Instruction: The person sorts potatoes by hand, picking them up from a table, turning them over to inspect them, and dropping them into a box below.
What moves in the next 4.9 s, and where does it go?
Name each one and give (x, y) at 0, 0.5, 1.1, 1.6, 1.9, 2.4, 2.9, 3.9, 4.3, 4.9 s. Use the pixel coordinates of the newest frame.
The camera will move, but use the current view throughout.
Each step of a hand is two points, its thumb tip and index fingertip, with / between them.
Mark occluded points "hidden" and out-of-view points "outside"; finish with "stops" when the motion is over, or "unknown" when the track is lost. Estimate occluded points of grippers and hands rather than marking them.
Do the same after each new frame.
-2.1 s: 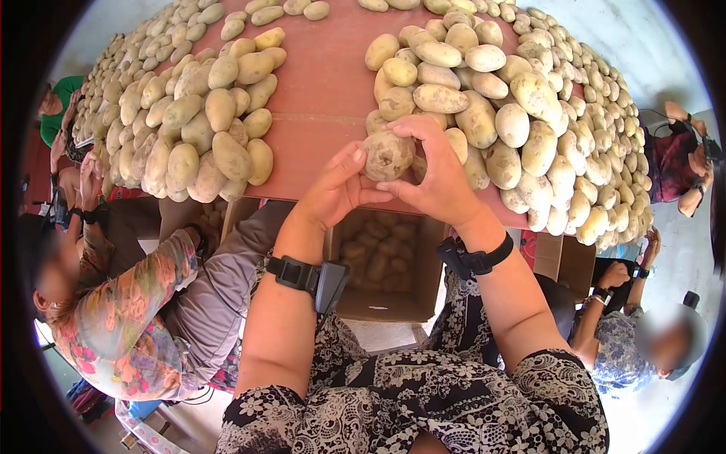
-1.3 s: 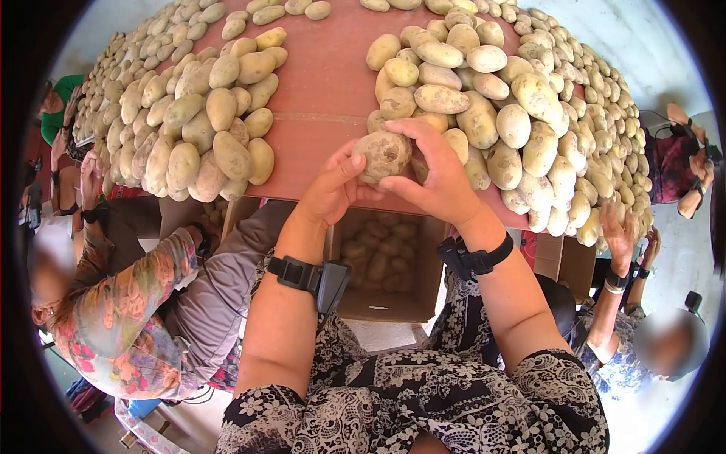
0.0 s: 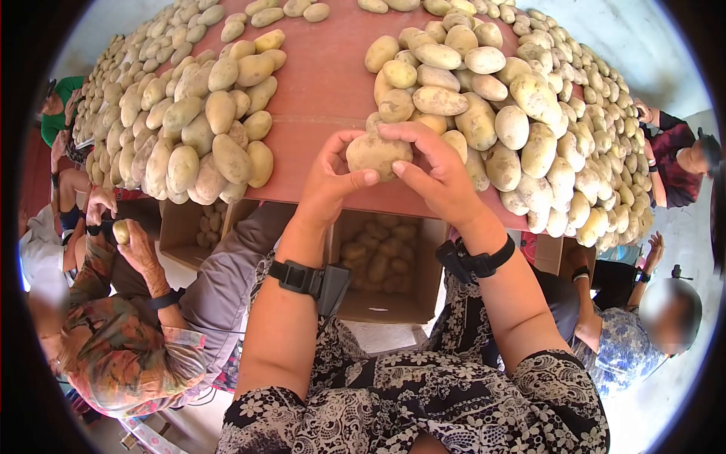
round dirt-marked potato: (379, 155) (379, 154) (376, 233) hidden hidden hidden hidden hidden hidden hidden
scuffed oval tan potato: (396, 106) (396, 106) (396, 106) (396, 106) (395, 107) (377, 128) (374, 124) (377, 121) (370, 126) (343, 127)
left hand: (377, 174)/(367, 135) (379, 177)/(367, 134) (310, 130)/(347, 132) (334, 125)/(359, 119) (356, 135)/(366, 126) (368, 160)/(364, 148) (363, 134)/(355, 114) (372, 141)/(362, 114) (374, 147)/(360, 109) (337, 132)/(337, 101)
right hand: (398, 167)/(387, 133) (389, 174)/(386, 128) (384, 239)/(364, 207) (400, 140)/(390, 102) (399, 143)/(385, 109) (385, 150)/(381, 128) (393, 126)/(395, 113) (394, 119)/(381, 123) (394, 120)/(371, 126) (388, 147)/(375, 125)

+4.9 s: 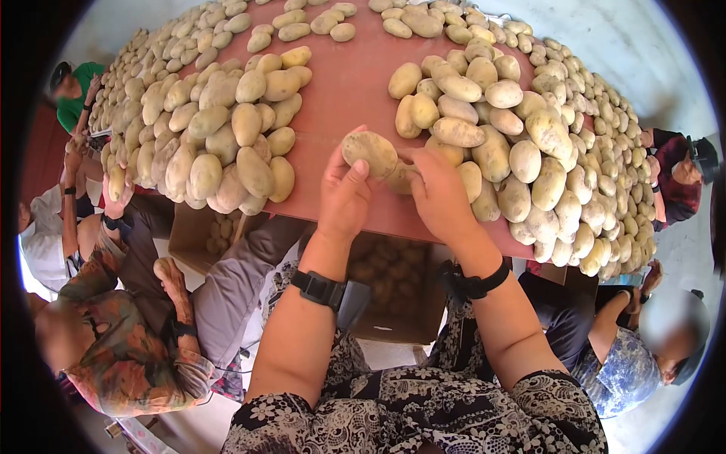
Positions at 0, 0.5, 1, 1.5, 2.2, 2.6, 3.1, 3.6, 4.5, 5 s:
scuffed oval tan potato: (370, 154) (396, 214) (412, 285) hidden hidden hidden hidden hidden hidden hidden
small yellowish potato: (399, 177) (401, 179) (402, 180) (405, 169) (395, 201) (422, 280) hidden hidden hidden hidden
long brown-spotted potato: (458, 132) (458, 132) (458, 132) (458, 132) (458, 132) (454, 138) (436, 142) (383, 187) hidden hidden
pale potato with a hole: (467, 182) (467, 182) (467, 182) (467, 182) hidden hidden hidden (463, 175) (442, 174) (376, 196)
left hand: (363, 159)/(363, 128) (380, 213)/(412, 186) (408, 269)/(414, 262) (402, 202)/(406, 213) (360, 157)/(414, 182) (416, 204)/(432, 239) (377, 161)/(412, 176) (347, 150)/(401, 167) (393, 168)/(426, 184) (345, 151)/(398, 162)
right hand: (409, 176)/(399, 154) (403, 189)/(397, 167) (413, 192)/(398, 165) (402, 184)/(408, 152) (451, 154)/(460, 119) (460, 154)/(460, 126) (436, 164)/(441, 140) (446, 185)/(455, 170) (457, 165)/(449, 150) (452, 185)/(459, 176)

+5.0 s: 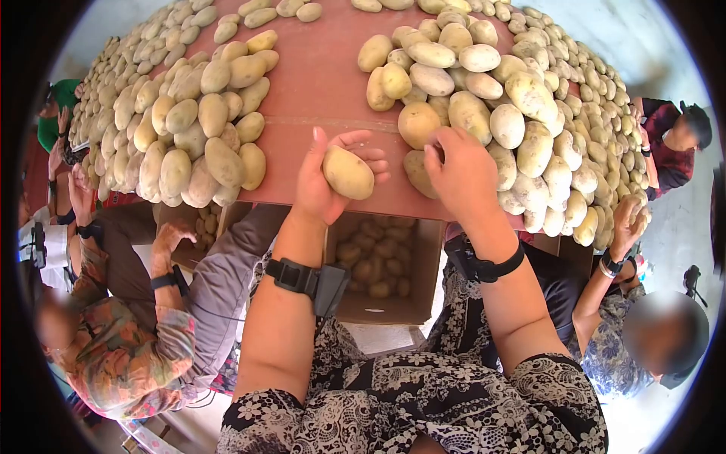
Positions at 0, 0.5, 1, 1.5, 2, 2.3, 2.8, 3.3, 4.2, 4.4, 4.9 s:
pale potato with a hole: (348, 173) (346, 166) (351, 149) (348, 146) (344, 145) (350, 153) (362, 157) (370, 145) (368, 157) (362, 160) (360, 160)
dark oval potato: (421, 173) (405, 181) (391, 183) (391, 162) (385, 156) (383, 164) (383, 177) (388, 181) (379, 182) (377, 180) (375, 178)
left hand: (310, 128)/(368, 135) (303, 128)/(359, 130) (303, 126)/(353, 125) (318, 130)/(352, 129) (310, 126)/(349, 133) (315, 126)/(357, 140) (326, 130)/(368, 126) (361, 151)/(371, 113) (364, 164)/(367, 131) (362, 165)/(358, 137) (356, 168)/(357, 142)
right hand: (428, 155)/(435, 145) (413, 189)/(415, 166) (398, 198)/(396, 168) (384, 176)/(398, 145) (379, 168)/(394, 138) (378, 183)/(389, 144) (383, 192)/(382, 155) (381, 184)/(380, 149) (378, 189)/(383, 156) (376, 188)/(378, 150) (376, 187)/(377, 151)

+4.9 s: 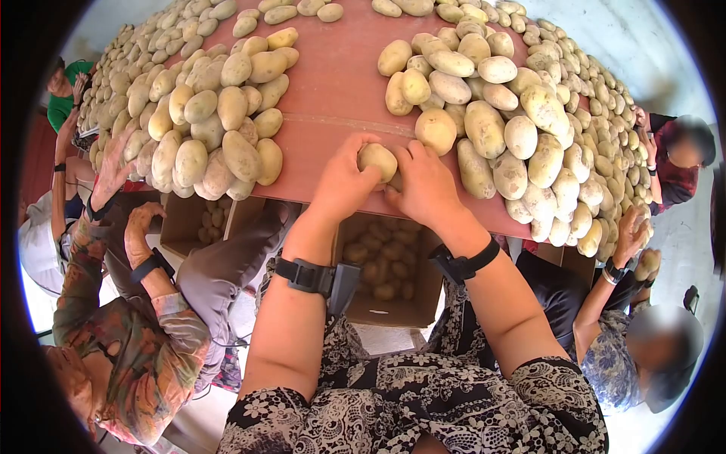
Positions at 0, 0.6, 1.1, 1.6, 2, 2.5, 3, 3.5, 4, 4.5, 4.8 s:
pale potato with a hole: (378, 162) (354, 127) (367, 138) (360, 125) (369, 128) (382, 143) (329, 173) (385, 154) (369, 156) (343, 147) (375, 151)
left hand: (374, 170)/(376, 144) (340, 134)/(347, 111) (352, 138)/(363, 115) (339, 132)/(367, 102) (350, 140)/(374, 116) (380, 156)/(384, 137) (338, 158)/(369, 160) (373, 161)/(387, 137) (365, 150)/(385, 135) (354, 155)/(385, 136) (371, 153)/(385, 130)

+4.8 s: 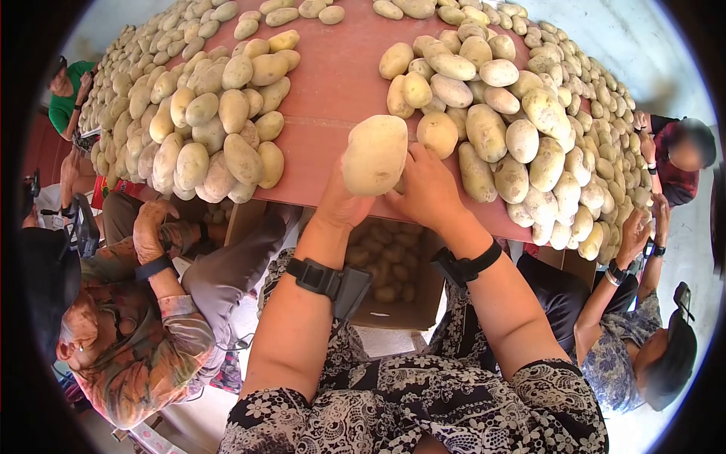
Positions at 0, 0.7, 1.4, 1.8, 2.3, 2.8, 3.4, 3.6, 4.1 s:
pale potato with a hole: (375, 154) (384, 142) (381, 141) (379, 145) (354, 150) (378, 137) (376, 146) (371, 146) (369, 139)

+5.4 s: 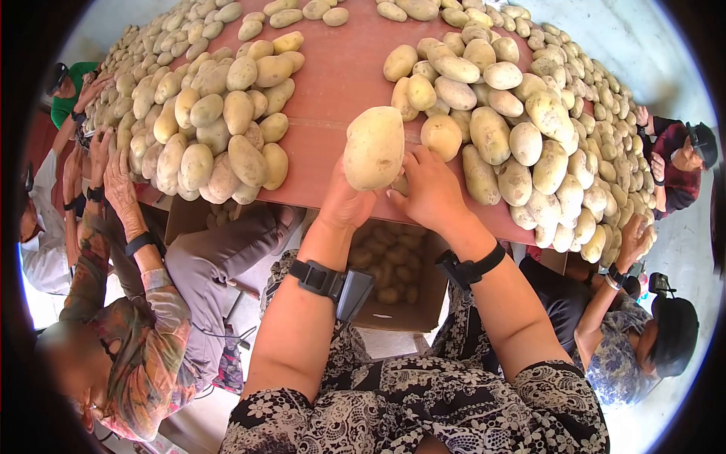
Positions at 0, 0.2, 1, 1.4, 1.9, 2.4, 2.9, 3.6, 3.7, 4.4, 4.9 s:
pale potato with a hole: (373, 148) (372, 149) (383, 144) (387, 148) (401, 178) (436, 225) (411, 269) hidden hidden hidden hidden
dark oval potato: (400, 184) (400, 184) (400, 185) (402, 187) (411, 141) (430, 149) (408, 164) (388, 173) (388, 179) hidden hidden
round golden potato: (441, 137) (441, 137) (441, 137) (441, 137) (441, 137) (441, 137) (441, 137) (441, 137) (441, 137) (432, 138) (413, 152)
left hand: (370, 155)/(387, 136) (369, 154)/(387, 135) (370, 152)/(388, 135) (376, 156)/(388, 134) (390, 171)/(396, 153) (416, 217)/(424, 202) (379, 144)/(408, 168) (341, 129)/(408, 146) (345, 131)/(411, 153) (381, 144)/(411, 168) (375, 141)/(399, 152)
right hand: (394, 194)/(401, 160) (395, 195)/(400, 159) (395, 193)/(401, 159) (394, 194)/(399, 158) (408, 155)/(407, 130) (436, 135)/(420, 123) (404, 161)/(397, 138) (426, 154)/(432, 125) (428, 155)/(434, 124) (428, 159)/(421, 129) (411, 170)/(403, 146)

